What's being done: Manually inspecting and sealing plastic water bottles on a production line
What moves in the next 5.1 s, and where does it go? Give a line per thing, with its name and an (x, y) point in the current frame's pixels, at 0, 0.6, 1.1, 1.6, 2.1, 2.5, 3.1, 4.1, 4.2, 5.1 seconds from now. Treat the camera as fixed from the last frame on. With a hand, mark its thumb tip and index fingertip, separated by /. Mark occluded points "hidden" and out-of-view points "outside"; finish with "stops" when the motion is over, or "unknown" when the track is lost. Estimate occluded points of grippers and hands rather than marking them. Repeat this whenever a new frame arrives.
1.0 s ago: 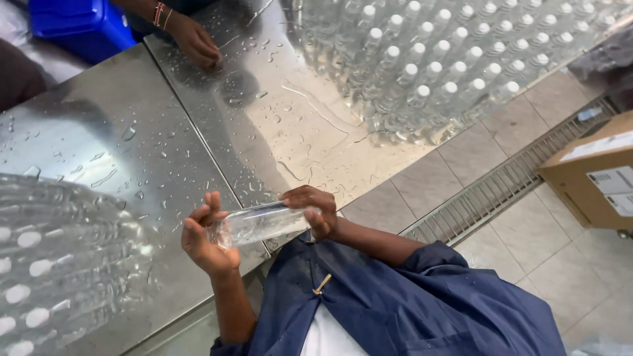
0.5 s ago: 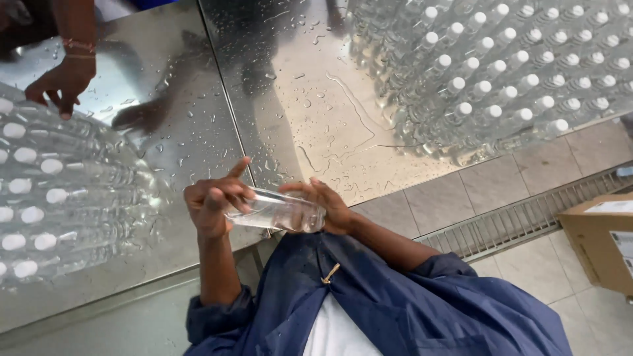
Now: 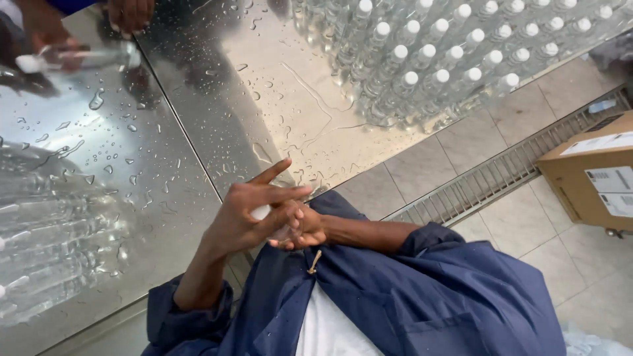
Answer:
clear water bottle with white cap: (274, 218) (337, 127) (446, 114) (459, 114) stops
clear water bottle with white cap: hidden hidden hidden hidden (36, 252) (36, 252) (87, 227) (260, 169) (262, 170) (242, 178)
left hand: (294, 210)/(304, 193) (350, 141)/(327, 103) (219, 214)/(202, 203) (188, 226)/(173, 217) (149, 259)/(141, 253) (57, 281)/(23, 286) (76, 222)/(59, 218) (237, 150)/(239, 137) (238, 152)/(239, 138) (222, 166)/(212, 143)
right hand: (282, 213)/(290, 225) (328, 142)/(342, 122) (417, 124)/(448, 125) (444, 114)/(474, 121) (403, 136)/(418, 133) (264, 157)/(251, 152) (214, 227)/(205, 202) (266, 194)/(271, 182) (268, 194)/(272, 182) (249, 191)/(247, 156)

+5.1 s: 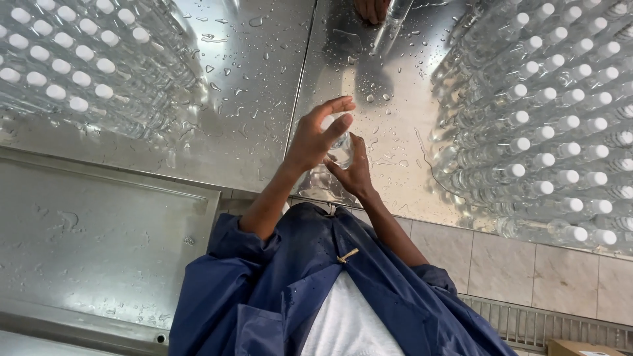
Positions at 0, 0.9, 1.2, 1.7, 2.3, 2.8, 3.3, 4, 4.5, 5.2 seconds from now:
clear water bottle with white cap: (338, 146) (365, 193) (357, 134) (364, 170) (338, 168) (310, 162) (291, 173) (448, 223) (490, 212) (492, 213)
left hand: (353, 121)/(353, 101) (375, 153)/(400, 157) (383, 96)/(386, 68) (387, 158)/(401, 150) (338, 146)/(331, 161) (293, 135)/(330, 84) (311, 143)/(326, 144) (289, 206)/(342, 199) (300, 226)/(284, 209) (323, 264)/(331, 217)
right hand: (326, 162)/(345, 136) (352, 204)/(324, 191) (342, 162)/(355, 134) (351, 196)/(328, 159) (330, 200)/(328, 180) (309, 194)/(297, 176) (272, 190)/(291, 173) (430, 212)/(461, 219) (475, 199)/(494, 220) (525, 338)/(545, 339)

